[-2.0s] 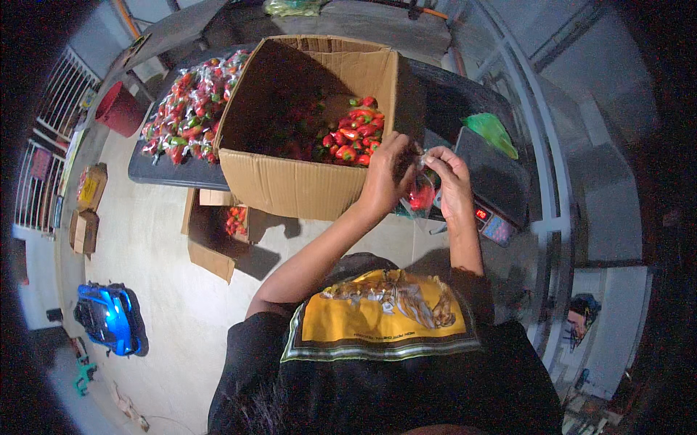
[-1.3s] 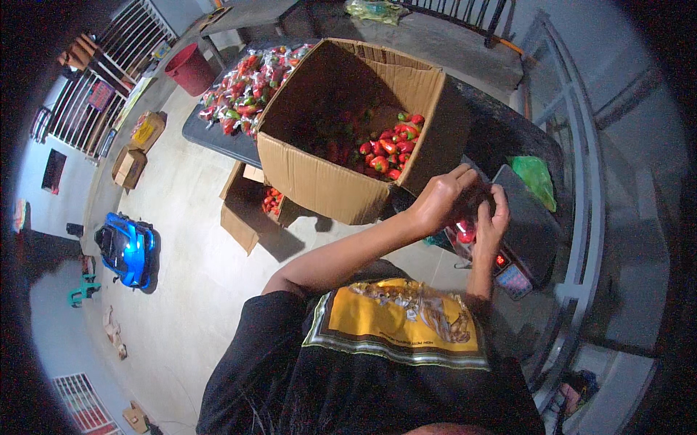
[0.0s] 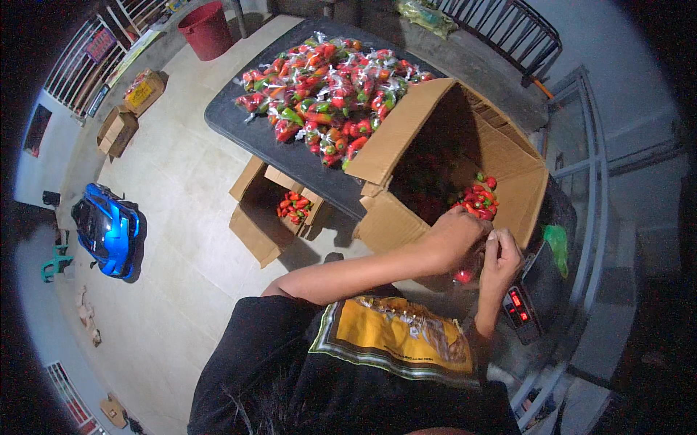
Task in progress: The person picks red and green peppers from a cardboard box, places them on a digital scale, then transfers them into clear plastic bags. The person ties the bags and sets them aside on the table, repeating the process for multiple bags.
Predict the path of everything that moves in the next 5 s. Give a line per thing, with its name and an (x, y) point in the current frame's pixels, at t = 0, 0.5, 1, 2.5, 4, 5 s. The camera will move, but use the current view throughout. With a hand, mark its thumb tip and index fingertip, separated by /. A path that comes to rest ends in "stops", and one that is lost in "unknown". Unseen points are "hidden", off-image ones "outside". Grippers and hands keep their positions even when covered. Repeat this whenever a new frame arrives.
small clear bag of red peppers: (466, 272) (423, 227) (352, 51) hidden hidden hidden
left hand: (473, 251)/(479, 232) (432, 198)/(434, 194) (339, 43)/(334, 43) (392, 145)/(402, 139) (437, 194)/(436, 190) (467, 213)/(470, 205)
right hand: (496, 233)/(497, 242) (452, 183)/(451, 191) (507, 198)/(501, 201) (441, 217)/(461, 198) (538, 280)/(553, 278) (544, 289)/(562, 286)

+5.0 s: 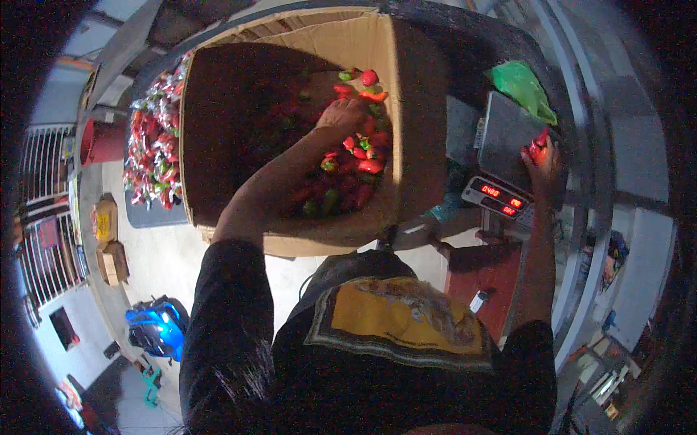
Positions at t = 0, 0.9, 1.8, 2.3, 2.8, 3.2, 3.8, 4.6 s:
single red pepper: hidden hidden (548, 158) (561, 157) (572, 128) (322, 154) hidden hidden
left hand: (362, 123)/(363, 110) (331, 124)/(330, 111) (506, 189)/(518, 179) (291, 161)/(292, 152) (291, 149)/(285, 138) (245, 154)/(243, 144) (305, 190)/(298, 180) (318, 180)/(312, 179)
right hand: (523, 153)/(548, 136) (560, 164)/(558, 158) (540, 168)/(551, 142) (555, 151)/(560, 154) (570, 136)/(568, 123) (325, 167)/(325, 127) (482, 86)/(479, 86) (426, 108)/(426, 106)

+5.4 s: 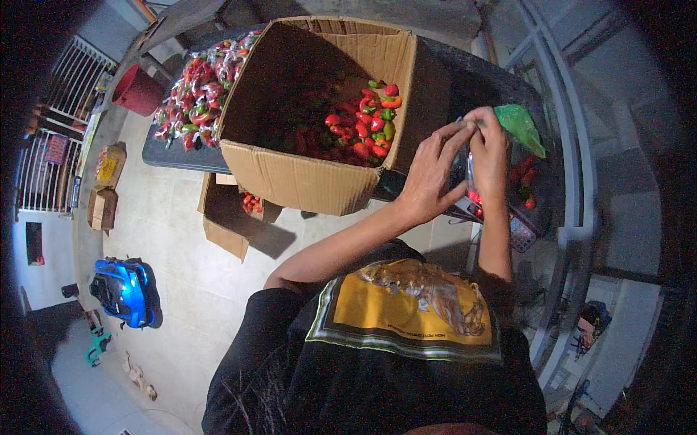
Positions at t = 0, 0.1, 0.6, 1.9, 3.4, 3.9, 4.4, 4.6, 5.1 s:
clear plastic bag: (466, 169) (466, 164) (460, 147) (477, 155) (465, 211) (451, 230) (440, 214) (444, 214) (489, 186)
left hand: (470, 179)/(467, 131) (463, 171)/(462, 141) (441, 102)/(439, 98) (489, 126)/(482, 132) (442, 187)/(450, 192) (439, 227)/(440, 221) (430, 217)/(427, 213) (435, 217)/(432, 211) (475, 179)/(473, 170)
right hand: (469, 124)/(470, 119) (474, 132)/(476, 125) (490, 147)/(491, 144) (492, 137)/(487, 143) (505, 205)/(494, 205) (510, 184)/(517, 180) (515, 171)/(535, 167) (515, 174)/(529, 167) (518, 180)/(530, 171)

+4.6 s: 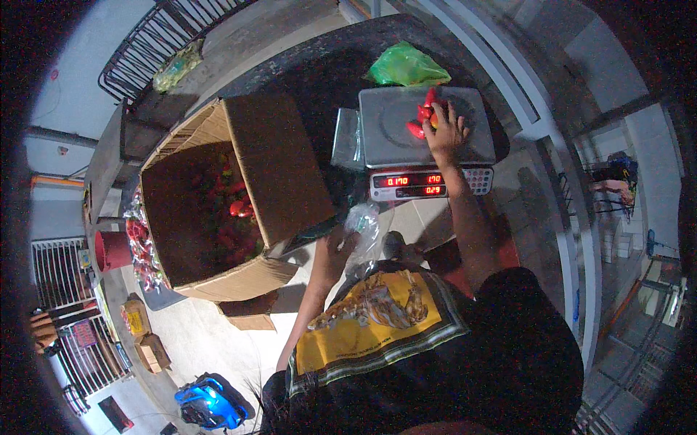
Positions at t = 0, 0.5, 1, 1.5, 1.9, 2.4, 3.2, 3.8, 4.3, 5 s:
clear plastic bag: (363, 231) (381, 179) (387, 147) (376, 141) (356, 130) (338, 126) (337, 143) (329, 169) (287, 212) (278, 203)
handful of red, orange and green peppers: (442, 125) (446, 123) (457, 121) (402, 167) (384, 148) (356, 138) hidden hidden hidden hidden
handful of red peppers: (421, 117) (421, 117) (421, 117) (421, 117) (421, 117) (421, 117) (405, 127) (348, 177) hidden hidden
left hand: (354, 241)/(349, 236) (359, 186)/(353, 177) (366, 154)/(359, 148) (361, 149)/(356, 130) (375, 168)/(370, 155) (311, 118)/(306, 118) (329, 133)/(327, 133) (313, 163)/(315, 162) (212, 141)/(230, 144) (221, 147)/(209, 139)
right hand: (427, 122)/(437, 104) (437, 123)/(442, 106) (460, 112)/(459, 103) (402, 152)/(389, 151) (394, 130)/(378, 130) (351, 115)/(351, 110) (404, 124)/(404, 124) (340, 183)/(342, 169) (302, 141)/(293, 131) (312, 189)/(305, 155)

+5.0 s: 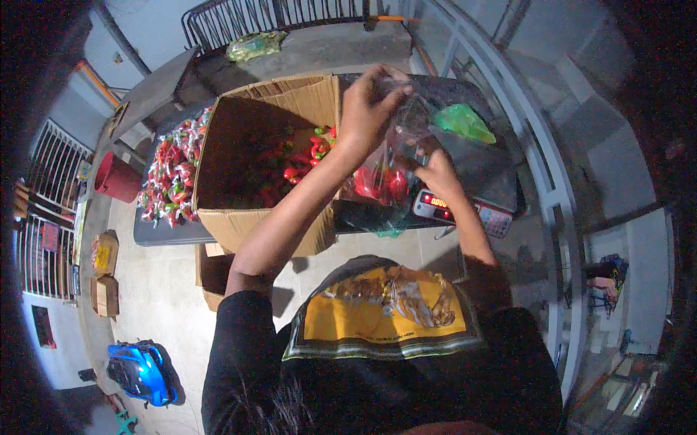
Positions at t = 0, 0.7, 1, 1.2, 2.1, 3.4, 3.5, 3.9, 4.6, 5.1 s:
clear plastic bag: (390, 152) (401, 142) (403, 149) (405, 147) (459, 163) (442, 177) (442, 177) (436, 164) (448, 136) (485, 217)
left hand: (406, 84)/(395, 76) (406, 71)/(401, 74) (434, 85)/(418, 58) (420, 194)/(421, 144) (465, 175)/(464, 192) (455, 173)/(453, 172) (453, 172)/(452, 170) (437, 157)/(442, 154) (435, 126)/(435, 123) (493, 199)/(499, 195)
right hand: (404, 162)/(409, 137) (426, 130)/(422, 120) (402, 145)/(400, 137) (393, 146)/(392, 135) (477, 120)/(463, 122) (471, 180)/(473, 184) (471, 180)/(473, 185) (492, 198)/(489, 204) (444, 174)/(440, 179) (489, 174)/(481, 168)

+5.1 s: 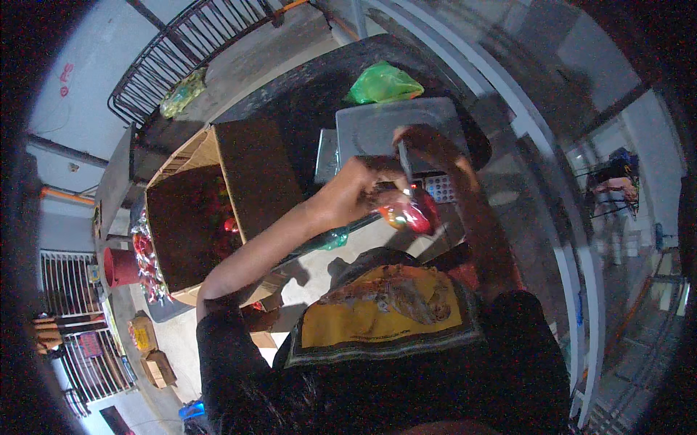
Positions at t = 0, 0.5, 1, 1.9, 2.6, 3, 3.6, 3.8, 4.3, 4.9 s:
clear plastic bag: (408, 207) (361, 142) (348, 137) (404, 175) (397, 191) (397, 137) (408, 194) (396, 139) (366, 172) (378, 150)
left hand: (396, 193)/(401, 185) (346, 141)/(350, 130) (346, 117)/(346, 115) (381, 147)/(383, 145) (391, 161)/(390, 157) (373, 138)/(371, 132) (403, 157)/(401, 156) (375, 134)/(374, 134) (365, 155)/(365, 154) (373, 134)/(376, 135)
right hand: (408, 143)/(398, 140) (393, 146)/(387, 148) (370, 158)/(367, 170) (404, 143)/(384, 147) (414, 142)/(410, 139) (380, 150)/(374, 152) (407, 162)/(404, 162) (386, 151)/(376, 145) (375, 144)/(378, 150) (384, 128)/(385, 121)

